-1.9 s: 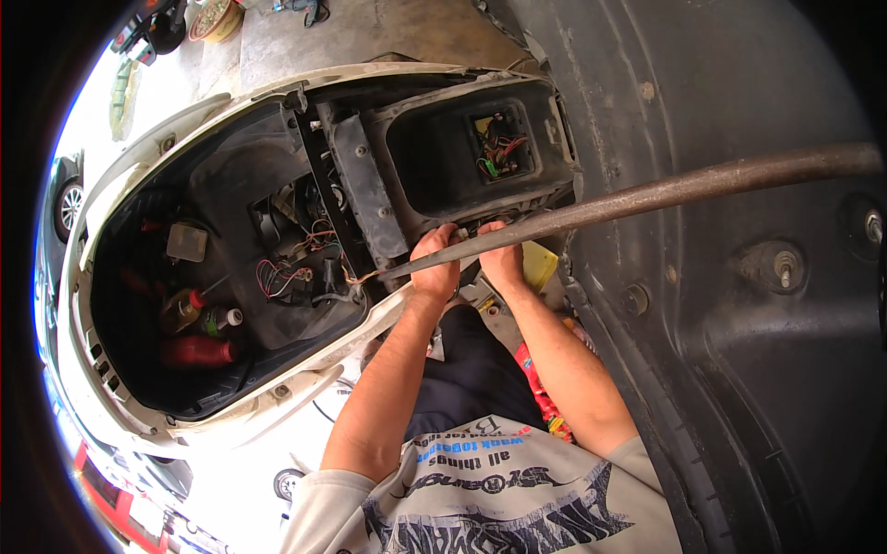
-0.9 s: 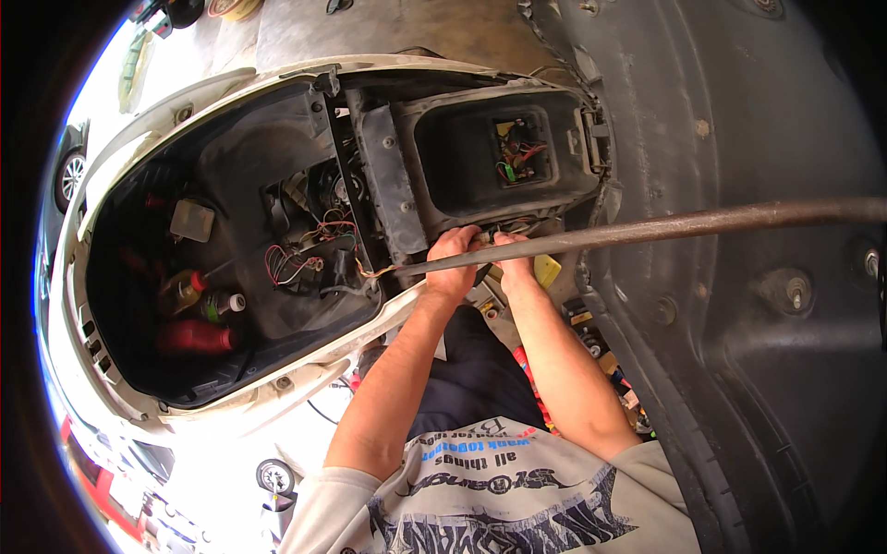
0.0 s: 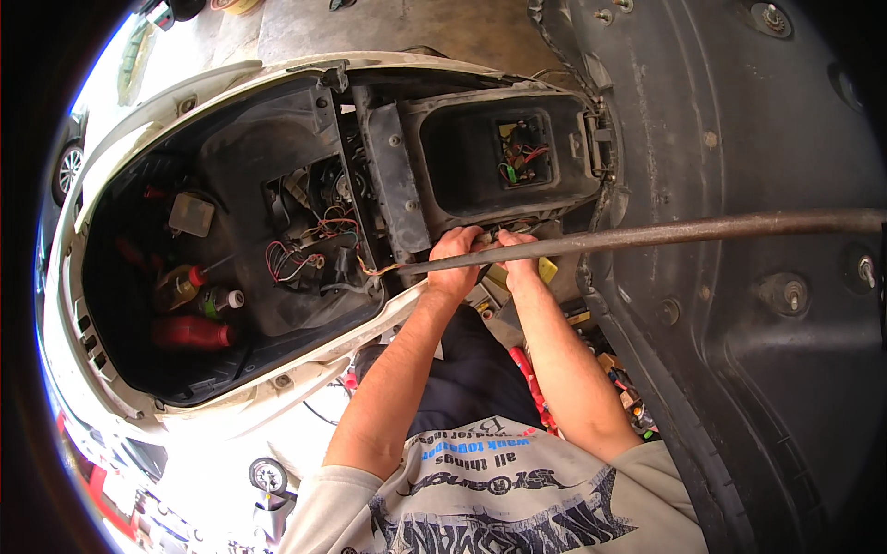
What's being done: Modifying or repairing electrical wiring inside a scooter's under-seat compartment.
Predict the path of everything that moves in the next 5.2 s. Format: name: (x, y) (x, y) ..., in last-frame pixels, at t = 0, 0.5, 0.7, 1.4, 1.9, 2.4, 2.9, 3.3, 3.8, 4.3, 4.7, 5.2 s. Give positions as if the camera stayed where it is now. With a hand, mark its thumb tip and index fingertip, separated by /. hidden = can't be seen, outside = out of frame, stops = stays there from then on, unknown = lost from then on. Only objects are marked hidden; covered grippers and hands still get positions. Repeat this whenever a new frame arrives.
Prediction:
wire bundle with connector: (488, 237) (486, 238) (485, 239) (500, 236) (501, 235) (489, 252) (476, 271) hidden hidden hidden hidden hidden
right hand: (502, 229)/(501, 236) (504, 226)/(501, 234) (504, 224)/(503, 231) (507, 227)/(507, 228) (503, 237)/(503, 237) (507, 293)/(502, 288) (490, 383)/(487, 379) (431, 424)/(428, 419) (374, 427)/(374, 428) (468, 424)/(465, 420) (486, 399)/(481, 401) (478, 318)/(478, 321)

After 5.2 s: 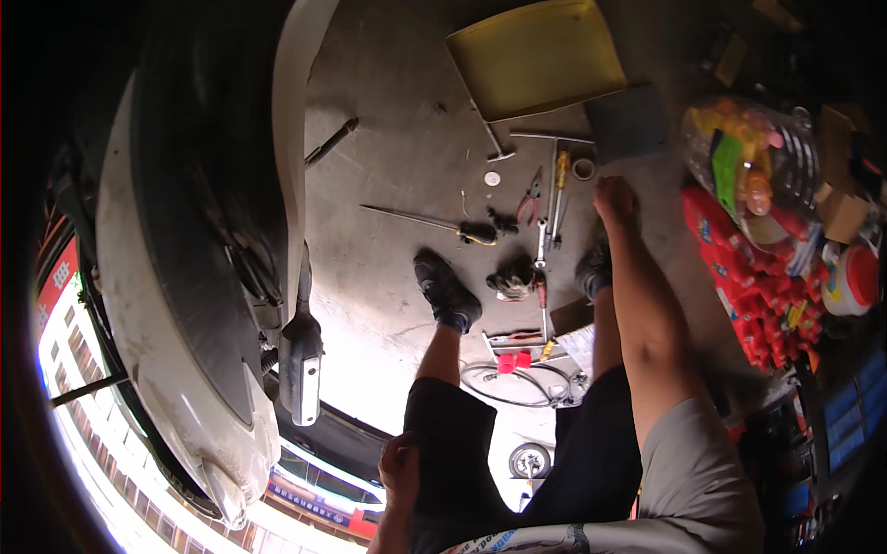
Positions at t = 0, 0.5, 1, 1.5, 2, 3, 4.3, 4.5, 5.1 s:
roll of black electrical tape: (583, 169) (576, 238) outside outside hidden hidden outside outside outside
left hand: (411, 447)/(410, 434) (421, 435)/(422, 421) outside outside unknown
right hand: (595, 183)/(602, 186) (580, 224)/(581, 222) (552, 550)/(547, 532) outside unknown

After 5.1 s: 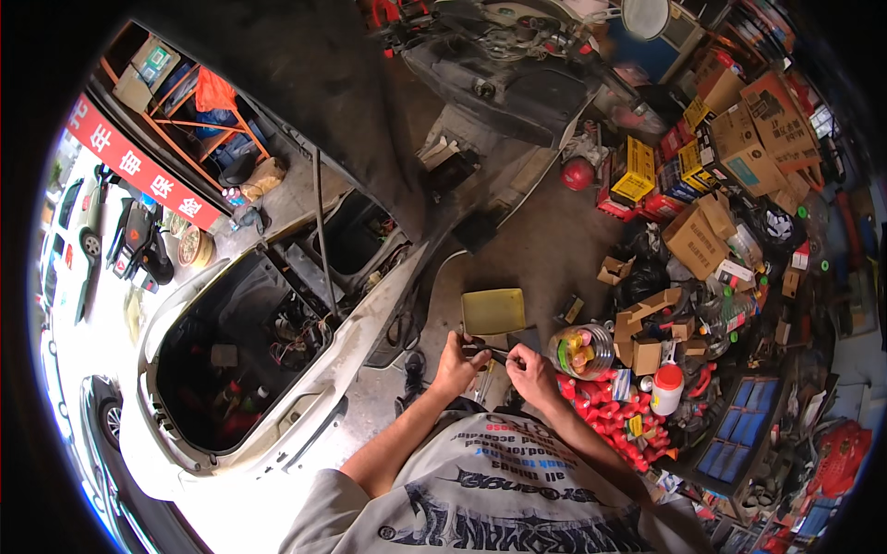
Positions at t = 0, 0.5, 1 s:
roll of black electrical tape: (473, 348) (501, 368) (503, 369)
left hand: (487, 352)/(470, 344) (508, 375)/(510, 357) (503, 375)/(501, 367)

